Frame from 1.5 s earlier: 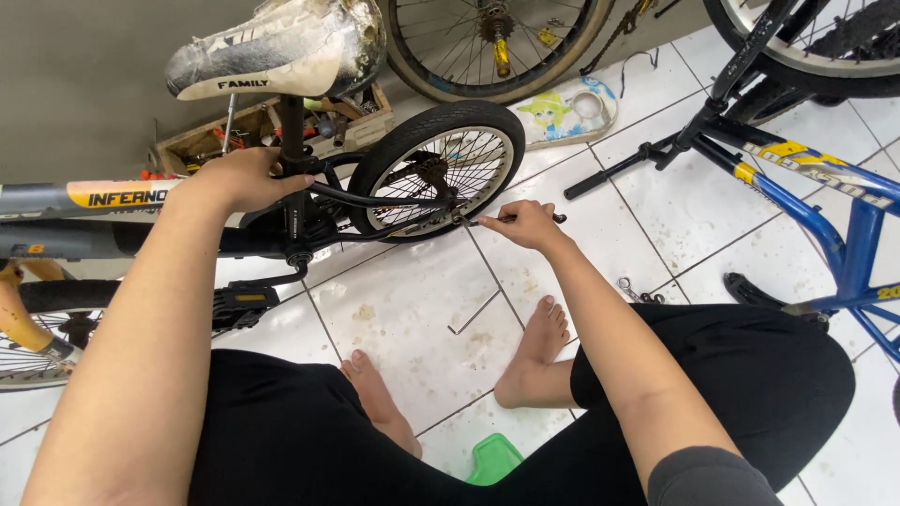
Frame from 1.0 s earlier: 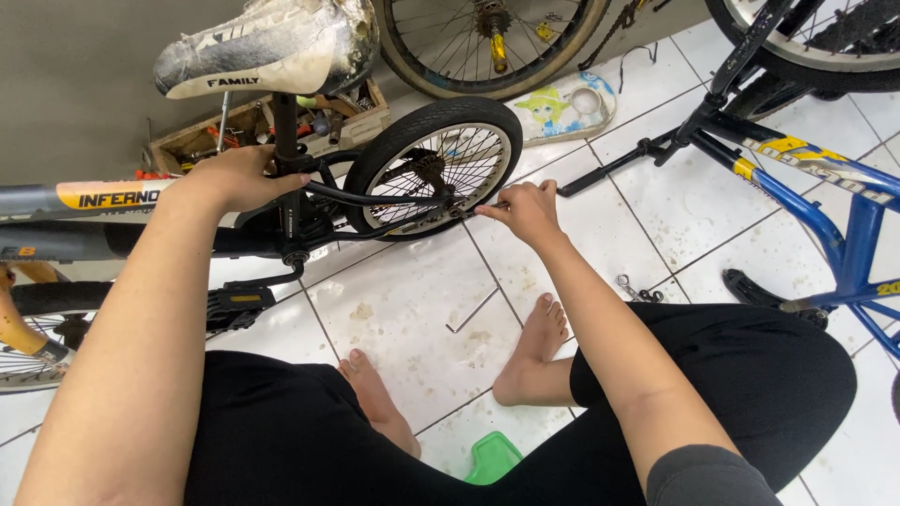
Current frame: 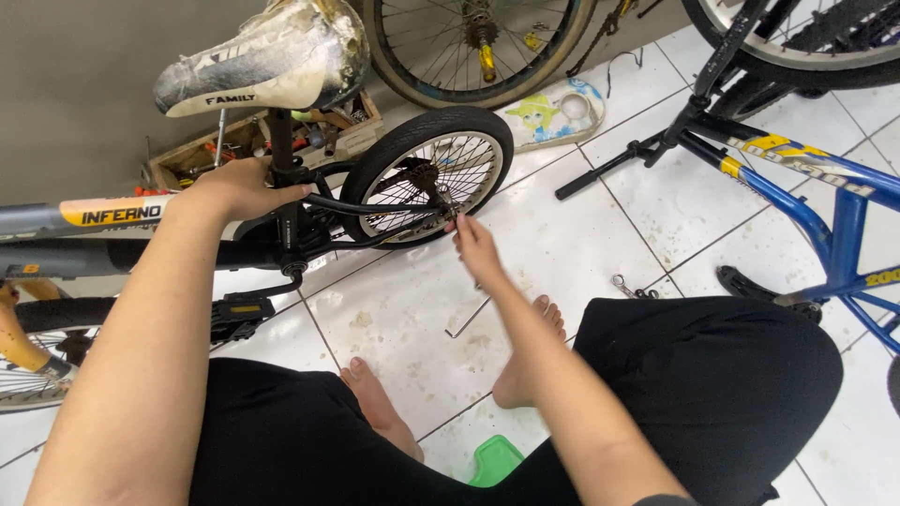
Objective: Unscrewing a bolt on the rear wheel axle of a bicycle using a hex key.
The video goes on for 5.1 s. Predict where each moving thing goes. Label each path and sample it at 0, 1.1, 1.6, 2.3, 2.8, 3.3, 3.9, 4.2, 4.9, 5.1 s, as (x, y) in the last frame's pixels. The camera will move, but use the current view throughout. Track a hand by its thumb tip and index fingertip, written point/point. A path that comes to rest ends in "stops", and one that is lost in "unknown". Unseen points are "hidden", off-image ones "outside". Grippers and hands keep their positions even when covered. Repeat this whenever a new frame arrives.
dark metal offset ring wrench: (465, 247) (413, 267) (408, 264) (422, 263) (484, 241) (494, 234) (456, 261) (454, 258) (468, 250) (488, 238)
right hand: (462, 214)/(448, 230) (446, 240)/(422, 251) (444, 239)/(415, 246) (447, 241)/(418, 252) (464, 235)/(468, 239) (482, 221)/(480, 223) (459, 243)/(451, 252) (455, 241)/(447, 249) (460, 236)/(457, 241) (466, 234)/(469, 231)

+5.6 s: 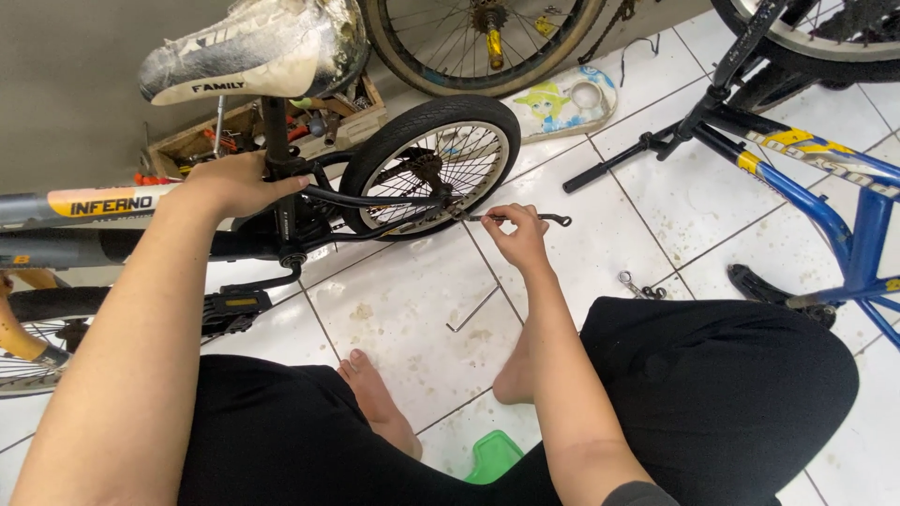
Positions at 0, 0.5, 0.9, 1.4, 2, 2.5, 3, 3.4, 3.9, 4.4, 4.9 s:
dark metal offset ring wrench: (515, 218) (472, 242) (491, 233) (517, 199) (447, 259) (407, 255) (405, 256) (413, 260) (400, 248) (406, 251) (467, 243)
right hand: (481, 220)/(486, 217) (466, 233)/(464, 235) (470, 228)/(473, 228) (480, 213)/(481, 209) (464, 240)/(457, 239) (440, 236)/(435, 235) (444, 233)/(435, 236) (446, 233)/(436, 236) (442, 229)/(430, 230) (443, 228)/(431, 232) (457, 230)/(452, 232)

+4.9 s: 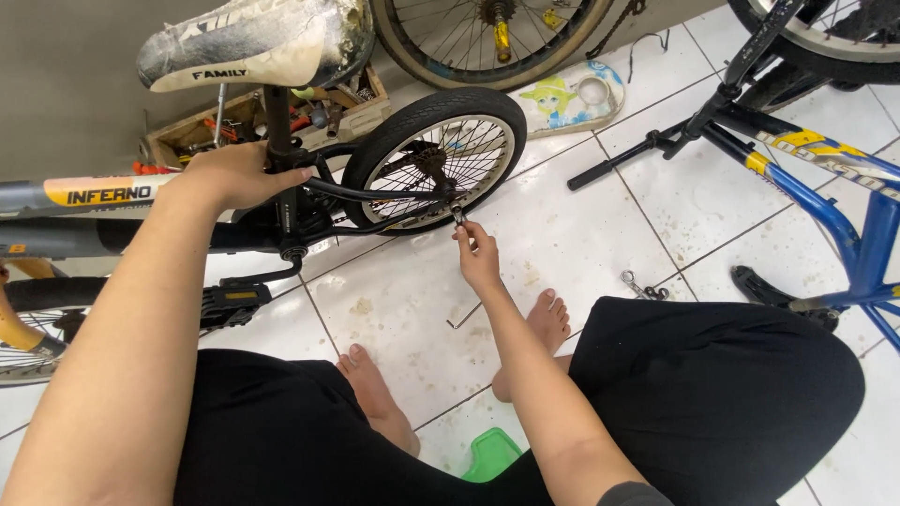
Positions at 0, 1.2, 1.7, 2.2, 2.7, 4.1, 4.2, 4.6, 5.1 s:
dark metal offset ring wrench: (470, 238) (515, 177) (515, 178) (517, 187) (513, 192) (478, 241) stops
right hand: (460, 224)/(454, 227) (487, 196)/(477, 198) (492, 196)/(486, 192) (493, 201)/(488, 199) (480, 210)/(479, 204) (471, 222)/(461, 232) stops

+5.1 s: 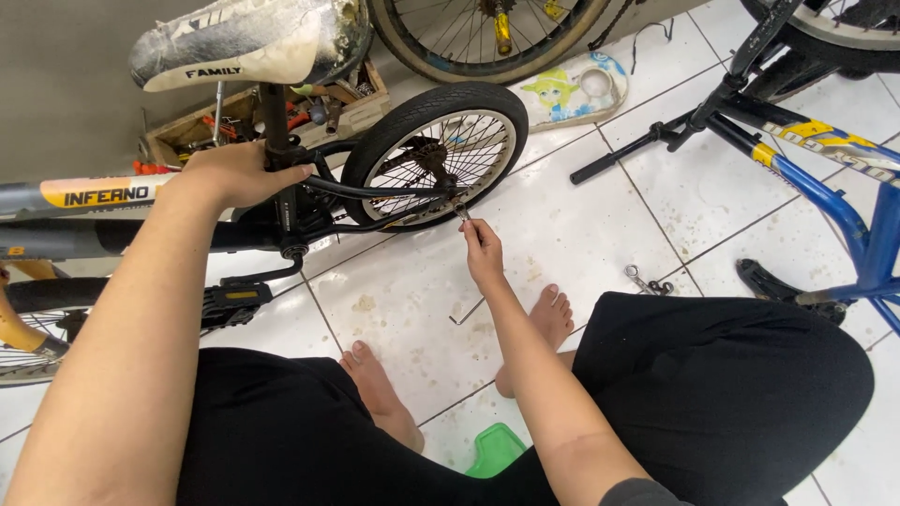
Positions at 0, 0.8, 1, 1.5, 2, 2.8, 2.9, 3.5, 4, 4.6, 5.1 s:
dark metal offset ring wrench: (477, 239) (474, 236) (484, 235) (496, 210) (487, 159) (511, 196) (512, 196) (515, 196) (510, 166) (511, 212) (459, 255)
right hand: (467, 222)/(460, 232) (464, 221)/(456, 229) (461, 220)/(460, 220) (470, 208)/(474, 214) (472, 208)/(473, 194) (469, 218)/(481, 217) (469, 219)/(480, 218) (474, 210)/(486, 209) (466, 207)/(477, 190) (472, 208)/(474, 207) (463, 229)/(454, 236)

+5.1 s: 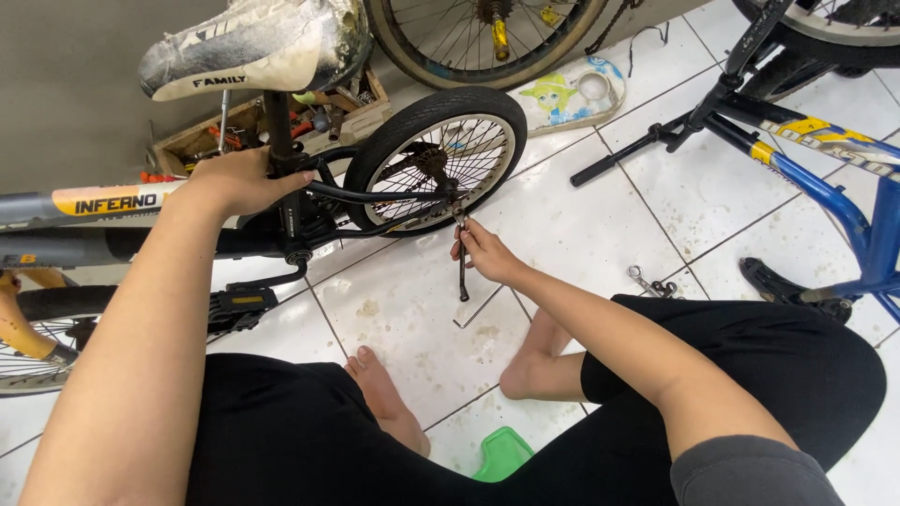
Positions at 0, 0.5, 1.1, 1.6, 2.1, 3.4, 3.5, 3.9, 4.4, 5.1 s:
dark metal offset ring wrench: (461, 257) (475, 238) (487, 232) (510, 163) (507, 230) (490, 227) (495, 221) (503, 164) (500, 225) (475, 250)
right hand: (465, 232)/(456, 239) (473, 226)/(467, 229) (472, 223)/(468, 228) (473, 205)/(477, 199) (487, 210)/(488, 221) (474, 221)/(469, 223) (474, 218)/(469, 221) (468, 200)/(475, 199) (474, 217)/(472, 223) (468, 229)/(465, 239)

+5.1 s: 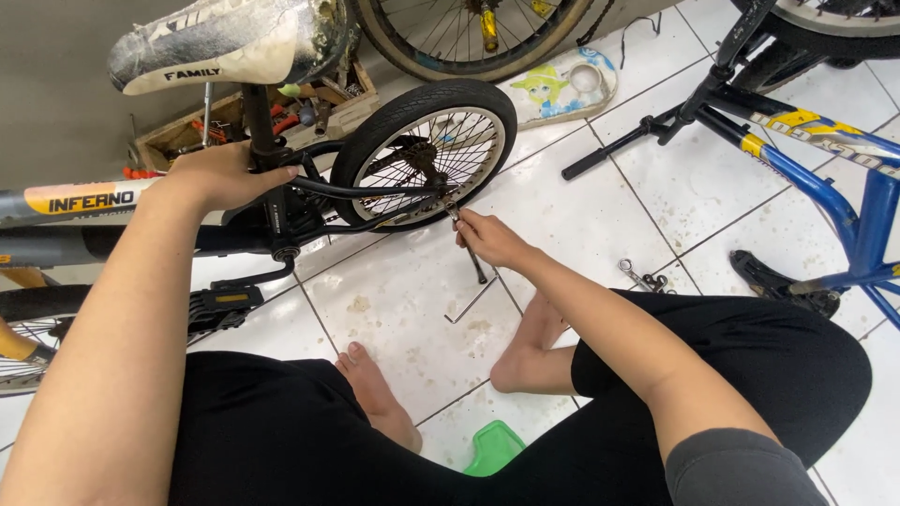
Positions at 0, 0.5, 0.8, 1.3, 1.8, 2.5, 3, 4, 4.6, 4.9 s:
dark metal offset ring wrench: (467, 245) (473, 238) (473, 235) (490, 219) (487, 224) (499, 163) (439, 169) (485, 254) (456, 253) (454, 254)
right hand: (459, 223)/(457, 233) (463, 219)/(458, 228) (460, 220)/(458, 226) (468, 212)/(465, 215) (467, 215)/(463, 219) (460, 205)/(469, 197) (452, 193)/(450, 203) (471, 227)/(469, 234) (458, 224)/(452, 234) (457, 224)/(449, 234)

